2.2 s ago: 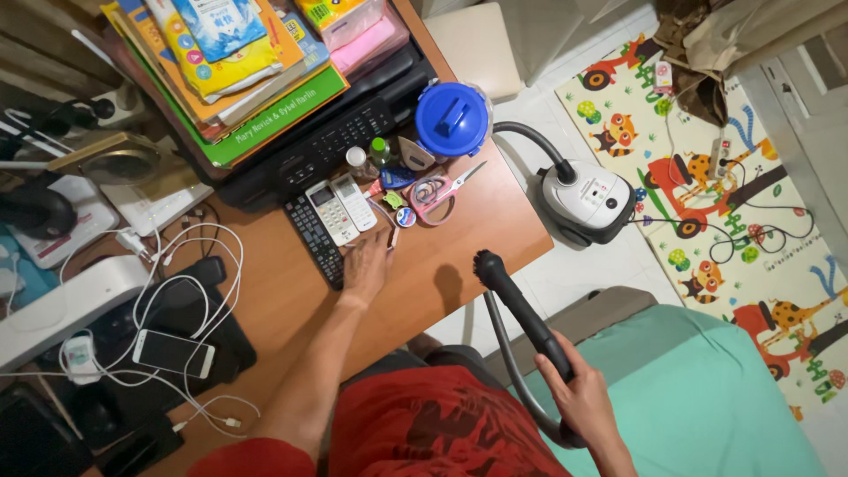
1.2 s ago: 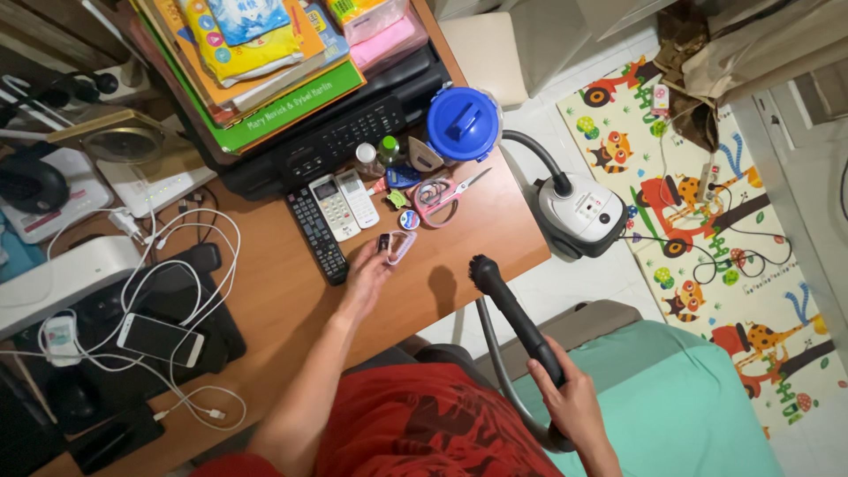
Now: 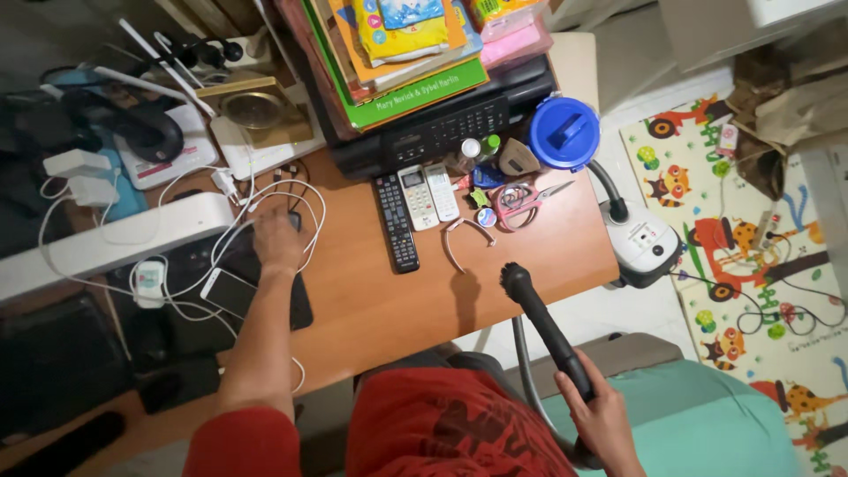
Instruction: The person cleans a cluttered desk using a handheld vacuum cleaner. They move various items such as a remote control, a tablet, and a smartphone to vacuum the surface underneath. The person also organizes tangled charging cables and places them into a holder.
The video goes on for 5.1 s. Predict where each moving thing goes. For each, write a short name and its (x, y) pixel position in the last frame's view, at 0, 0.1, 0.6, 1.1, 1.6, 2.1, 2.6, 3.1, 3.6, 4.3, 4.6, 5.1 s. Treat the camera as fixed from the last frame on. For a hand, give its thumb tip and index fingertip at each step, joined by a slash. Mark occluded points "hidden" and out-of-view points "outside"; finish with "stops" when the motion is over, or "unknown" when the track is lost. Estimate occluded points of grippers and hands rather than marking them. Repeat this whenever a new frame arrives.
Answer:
black vacuum wand with brush nozzle: (546, 326) (539, 326) (362, 327) (398, 311) (553, 333) (572, 328) (441, 330) (346, 327) (344, 324) (294, 316) (237, 369) (229, 291)
small black earbud case: (292, 221) (280, 212) (313, 295) (351, 287) (466, 246) (468, 242) (460, 229) stops
white smartphone with black back: (231, 293) (231, 293) (231, 293) (231, 293) (231, 293) (231, 293) (229, 298) (116, 323) (68, 352) stops
black tablet: hidden hidden hidden hidden hidden hidden (196, 324) (196, 324) (207, 312) (153, 370) (70, 404) (148, 333)
left hand: (303, 220)/(284, 206) (293, 208)/(273, 198) (300, 279)/(326, 265) (328, 273)/(353, 269) (466, 255)/(462, 241) (452, 239)/(456, 233) (250, 289)/(191, 288) (150, 295)/(84, 320) (205, 318)/(193, 319) (128, 390)/(121, 368) (57, 437)/(11, 421) (93, 394)/(88, 356)
right hand: (560, 374)/(573, 351) (551, 375)/(565, 351) (400, 366)/(404, 328) (409, 365)/(426, 329) (561, 383)/(576, 369) (583, 379)/(598, 361) (460, 378)/(474, 353) (360, 376)/(379, 343) (354, 373)/(377, 343) (308, 363)/(327, 331) (262, 407)/(279, 368) (242, 352)/(261, 326)

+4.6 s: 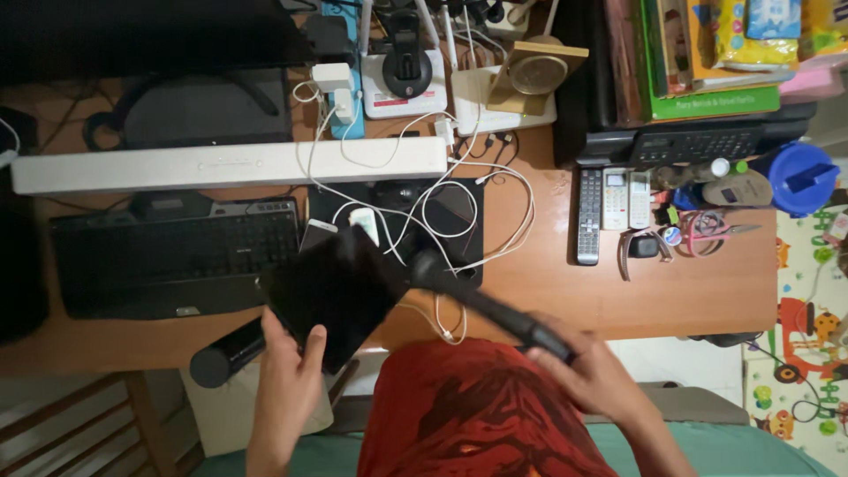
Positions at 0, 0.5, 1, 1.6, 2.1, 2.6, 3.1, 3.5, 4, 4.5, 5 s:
black vacuum wand with brush nozzle: (490, 309) (526, 234) (514, 302) (554, 278) outside outside outside outside (728, 330) (628, 289) (612, 309)
black tablet: (334, 297) (435, 252) (380, 219) (446, 232) (664, 298) (678, 277) (693, 265) (684, 262) stops
black smartphone: (449, 259) (449, 259) (449, 259) (449, 259) (449, 259) (449, 259) (449, 259) (449, 259) (449, 259) (449, 259) (459, 233)
left hand: (321, 324)/(271, 296) (390, 294)/(372, 257) (390, 263)/(418, 246) (483, 321)/(481, 324) (628, 302)/(620, 303) (665, 280)/(633, 270) (702, 316)/(693, 270) (679, 300)/(690, 275) (432, 283)/(433, 266) (422, 253)/(443, 221) (443, 251)/(449, 225)
right hand: (529, 351)/(528, 318) (539, 295)/(541, 275) (574, 352)/(581, 304) (610, 327)/(611, 297) outside outside outside outside (734, 384)/(741, 371) (635, 341)/(645, 325) (614, 356)/(627, 345)

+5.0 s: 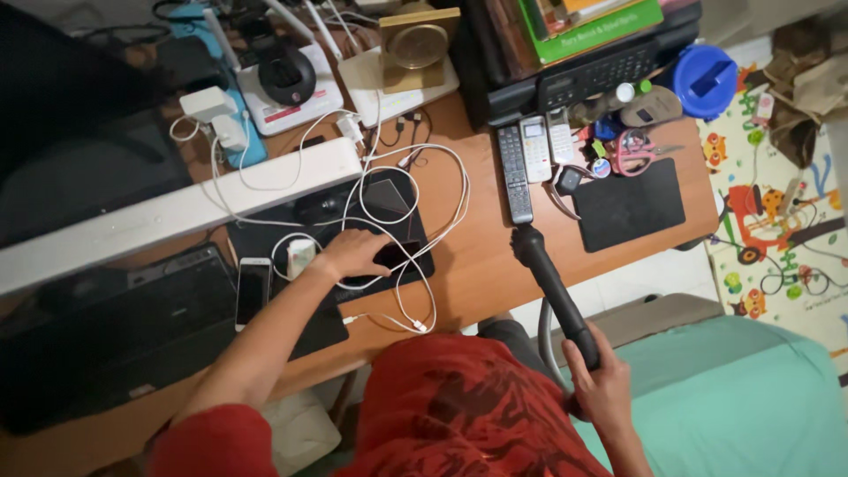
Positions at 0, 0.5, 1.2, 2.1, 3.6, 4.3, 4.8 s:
black vacuum wand with brush nozzle: (555, 294) (476, 319) (498, 294) (780, 339) (603, 279) (512, 281) (508, 315)
white smartphone with black back: (253, 293) (253, 293) (253, 293) hidden (264, 294) (272, 282) (430, 259)
black smartphone: (394, 253) (365, 248) (421, 287) (628, 219) (609, 216) stops
left hand: (384, 276)/(384, 247) (353, 265)/(342, 236) (404, 247)/(459, 258) (628, 236)/(661, 208) (302, 304)/(254, 280) (272, 263)/(267, 249) (411, 241)/(445, 238)
right hand: (567, 342)/(578, 325) (509, 365)/(515, 325) (537, 348)/(543, 310) (788, 383)/(790, 372) (634, 326)/(636, 303) (544, 329)/(547, 298) (546, 343)/(547, 300)

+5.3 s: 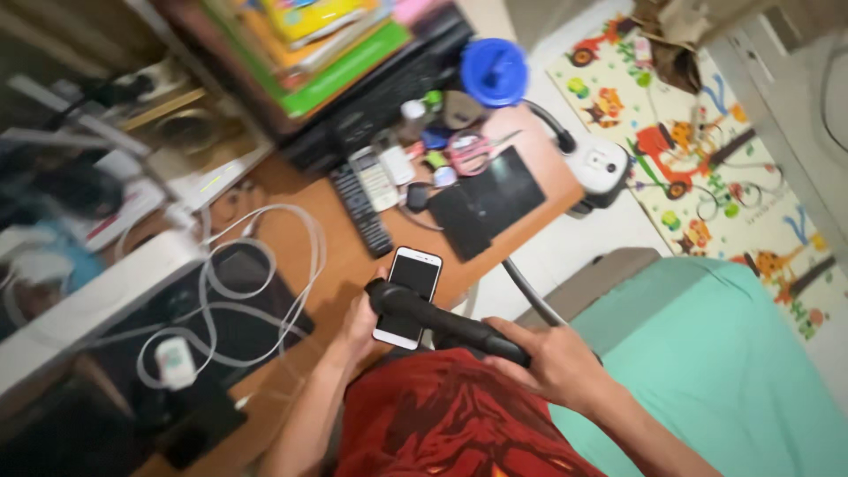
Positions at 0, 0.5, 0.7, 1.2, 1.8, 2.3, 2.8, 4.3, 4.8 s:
black vacuum wand with brush nozzle: (448, 323) (661, 265) (680, 263) (622, 249) (518, 280) (422, 372) (329, 357) (434, 290) (341, 239)
white smartphone with black back: (407, 297) (477, 208) (476, 207) (484, 204) stops
tangled white charging cables: (249, 285) (249, 285) (249, 285) (249, 285) (249, 285) (249, 285) (227, 306) (204, 288) (204, 288)
left hand: (378, 276)/(401, 281) (479, 221)/(446, 196) (485, 223)/(450, 197) (501, 239)/(484, 203) (499, 270)/(521, 276) (324, 326)/(306, 303) (215, 302)/(220, 301) (411, 167)/(407, 160) (240, 222)/(232, 203)
right hand: (493, 357)/(493, 311) (673, 321)/(671, 311) (689, 323)/(674, 313) (659, 323)/(654, 295) (557, 347)/(560, 312) (472, 405)/(472, 367) (362, 391)/(374, 357) (475, 326)/(472, 296) (368, 286)/(374, 253)

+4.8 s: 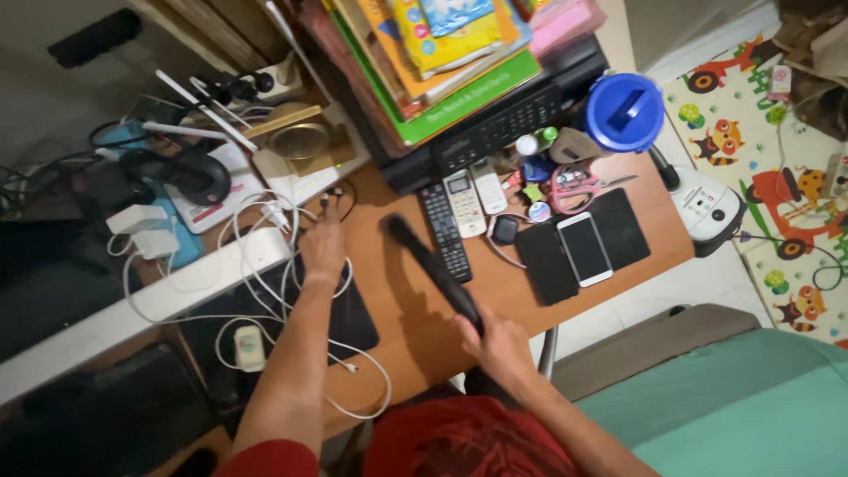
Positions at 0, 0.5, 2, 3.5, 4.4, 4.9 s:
black vacuum wand with brush nozzle: (436, 270) (389, 252) (398, 251) (328, 266) (336, 242) (321, 190)
tangled white charging cables: (285, 278) (290, 293) (282, 287) (255, 312) (264, 308) (264, 308)
thin black cable: (334, 203) (310, 215) (339, 229) (241, 304) (260, 224) (260, 224)
gold desk clock: (299, 140) (299, 140) (299, 140) (299, 140) (263, 161) (102, 170)
left hand: (334, 224)/(330, 204) (306, 240)/(307, 242) (342, 260)/(339, 233) (243, 281)/(246, 274) (213, 166)/(208, 149) (38, 215)/(16, 200)
right hand: (455, 323)/(465, 290) (398, 301)/(416, 274) (410, 298)/(432, 274) (355, 313)/(370, 281) (349, 292)/(368, 263) (327, 247)/(345, 226)

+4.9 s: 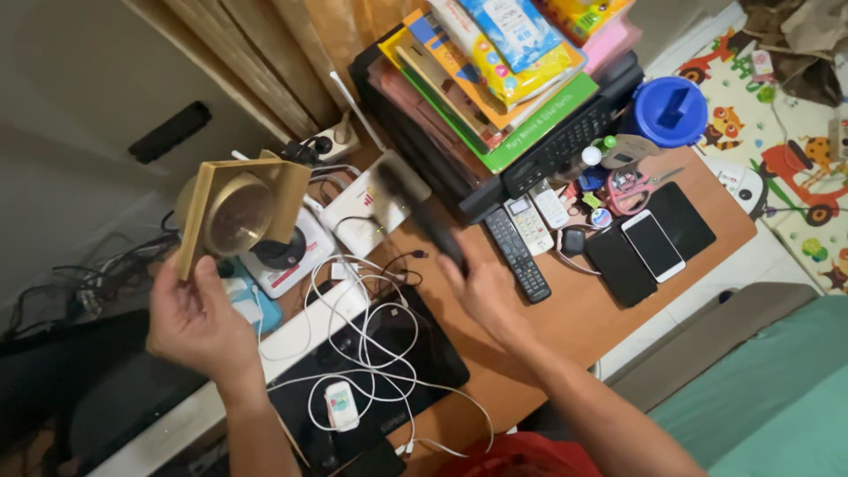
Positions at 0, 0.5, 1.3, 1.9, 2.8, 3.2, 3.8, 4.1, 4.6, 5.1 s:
black vacuum wand with brush nozzle: (423, 215) (457, 236) (452, 345) (440, 390) (505, 307) (495, 271) (548, 343) (569, 389) (583, 373) (569, 377)
gold desk clock: (241, 213) (298, 235) (294, 340) (315, 395) (354, 159) (375, 151) (368, 105) (374, 132) (395, 160) hidden
left hand: (203, 260)/(184, 247) (237, 253)/(234, 242) (256, 288)/(279, 268) (308, 330)/(338, 317) (294, 136)/(319, 133) (334, 139)/(347, 138) (340, 146)/(317, 125) (382, 153)/(350, 123) (389, 182)/(364, 144) (468, 426)/(454, 403)
right hand: (436, 269)/(446, 248) (508, 318)/(516, 272) (565, 424)/(550, 370) (548, 446)/(535, 395) (533, 356)/(545, 319) (517, 320)/(532, 290) (576, 410)/(591, 379) (604, 459)/(617, 427) (601, 443)/(619, 414) (609, 444)/(620, 419)

